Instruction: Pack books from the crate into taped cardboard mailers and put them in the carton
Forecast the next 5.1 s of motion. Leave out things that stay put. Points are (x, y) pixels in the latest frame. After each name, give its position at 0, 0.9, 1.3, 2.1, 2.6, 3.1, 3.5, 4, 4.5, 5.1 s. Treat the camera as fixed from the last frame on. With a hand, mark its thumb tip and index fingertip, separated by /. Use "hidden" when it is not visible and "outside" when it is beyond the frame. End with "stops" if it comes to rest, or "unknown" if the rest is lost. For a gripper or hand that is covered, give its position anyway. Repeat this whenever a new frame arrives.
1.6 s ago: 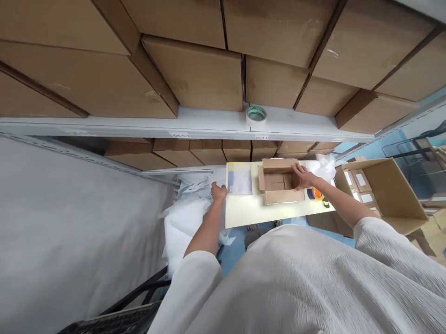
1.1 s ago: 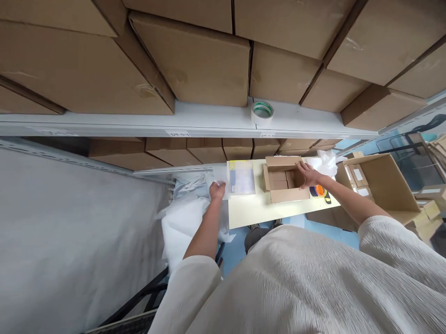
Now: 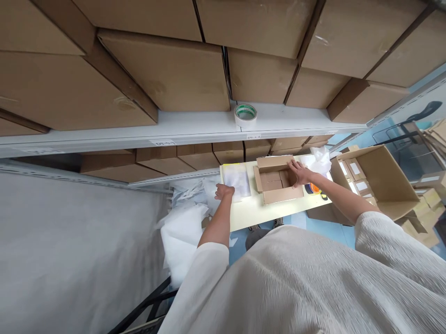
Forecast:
foam-wrapped book with yellow edge: (236, 181) (230, 176) (284, 170) (285, 181) (285, 181) hidden hidden hidden hidden hidden
orange and blue tape dispenser: (312, 187) (312, 187) (312, 187) (312, 187) (312, 187) (312, 187) (312, 187) (310, 181) (313, 178) (289, 171)
left hand: (232, 190)/(222, 185) (220, 188)/(209, 184) (266, 175)/(266, 167) (256, 181)/(252, 170) (271, 200)/(262, 181) (261, 185)/(254, 170) (266, 187)/(268, 178) (270, 186)/(268, 176) (271, 186)/(269, 175) (273, 187)/(272, 176)
right hand: (291, 189)/(287, 161) (290, 188)/(283, 161) (290, 188)/(290, 160) (300, 172)/(304, 157) (296, 171)/(294, 162) (295, 163)/(293, 166) (298, 174)/(297, 174) (306, 188)/(308, 187) (314, 183)/(314, 185) (298, 171)/(294, 168)

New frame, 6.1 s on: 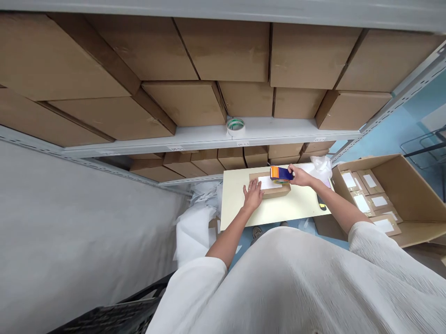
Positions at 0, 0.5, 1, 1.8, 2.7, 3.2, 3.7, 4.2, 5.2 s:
orange and blue tape dispenser: (282, 173) (282, 174) (273, 179) (264, 176) (261, 177) (264, 178) (296, 173) (310, 176) (307, 177)
left hand: (261, 191)/(262, 182) (269, 175)/(264, 172) (257, 182)/(248, 175) (242, 187)/(233, 183) (249, 188)/(245, 184) (259, 191)/(256, 174) stops
right hand: (287, 183)/(291, 173) (288, 183)/(291, 174) (286, 185)/(283, 176) (275, 182)/(275, 173) (271, 183)/(273, 173) (273, 185)/(272, 176) (310, 179)/(304, 173) (323, 182)/(315, 176) (304, 182)/(310, 180)

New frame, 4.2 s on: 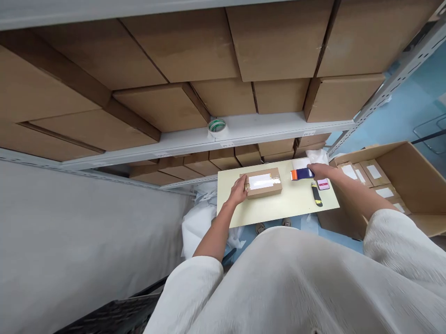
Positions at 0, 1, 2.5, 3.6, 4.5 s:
orange and blue tape dispenser: (302, 173) (298, 175) (270, 118) stops
white adhesive label: hidden hidden (301, 173) (304, 166) (313, 157)
left hand: (249, 192)/(247, 176) (252, 190)/(248, 175) (251, 192)/(250, 180) (297, 181)/(298, 176) (303, 162)/(296, 157)
right hand: (316, 179)/(309, 173) (296, 179)/(303, 177) (305, 175)/(305, 166) (310, 171)/(309, 168) (322, 160)/(318, 156)

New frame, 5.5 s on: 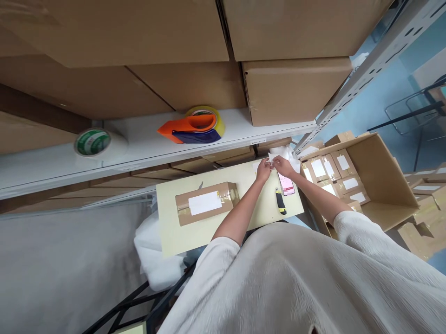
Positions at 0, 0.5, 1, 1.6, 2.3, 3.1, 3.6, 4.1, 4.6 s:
white adhesive label: (272, 161) (272, 160) (270, 165) (272, 166) (272, 165) (271, 163) (266, 164) (253, 165) (255, 181)
left hand: (270, 162)/(270, 159) (270, 164)/(271, 161) (268, 165)/(269, 161) (270, 166)/(270, 162) (269, 168)/(270, 164) (270, 168)/(268, 164) (258, 172)/(256, 166) (248, 169)/(242, 161) (244, 180)/(234, 166)
right hand: (272, 163)/(272, 162) (270, 164)/(272, 159) (272, 167)/(269, 166) (269, 166)/(275, 168) (270, 168)/(272, 169) (273, 167)/(271, 168) (289, 158)/(287, 157) (295, 159)/(294, 157) (274, 170)/(272, 166)

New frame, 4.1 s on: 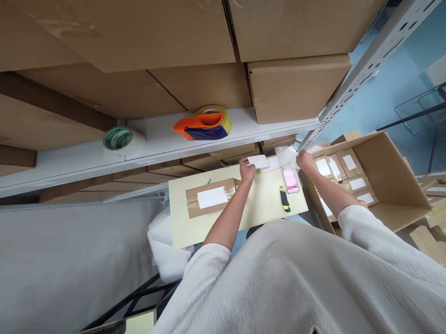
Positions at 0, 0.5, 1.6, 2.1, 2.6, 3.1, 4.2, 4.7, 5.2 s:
small cardboard mailer box: (213, 198) (213, 198) (213, 198) (213, 198) (214, 202) (213, 202) (221, 201) (295, 204) (362, 209)
white adhesive label: (258, 162) (259, 178) (206, 205) (210, 202) (212, 200) (212, 201) (220, 201) (297, 205) (364, 211)
left hand: (253, 167)/(247, 158) (248, 176)/(240, 162) (193, 206)/(190, 201) (199, 208)/(195, 203) (200, 206)/(199, 198) (198, 207)/(201, 198) (210, 212)/(202, 198) (282, 215)/(274, 193) (345, 214)/(348, 194)
right hand: (300, 157)/(298, 156) (278, 166)/(276, 163) (218, 205)/(224, 202) (227, 199)/(226, 190) (230, 197)/(226, 190) (228, 198)/(227, 191) (231, 215)/(243, 192) (303, 223)/(321, 204) (367, 232)/(385, 219)

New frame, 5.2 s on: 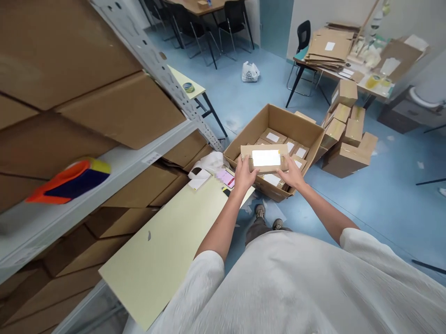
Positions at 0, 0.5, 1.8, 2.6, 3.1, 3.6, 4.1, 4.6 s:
small cardboard mailer box: (265, 158) (273, 140) (262, 140) (262, 140) (262, 140) (262, 140) hidden hidden
white adhesive label: (266, 158) (273, 140) (262, 140) (262, 140) (262, 140) (262, 140) hidden hidden
left hand: (257, 170)/(248, 155) (264, 147)/(263, 135) (253, 153)/(256, 148) (258, 163)/(258, 155) (239, 197)/(236, 187) (189, 281)/(178, 269) outside outside
right hand: (277, 169)/(283, 153) (283, 151)/(290, 140) (263, 158)/(266, 152) (269, 162)/(265, 159) (253, 183)/(247, 182) (201, 249)/(194, 250) outside outside

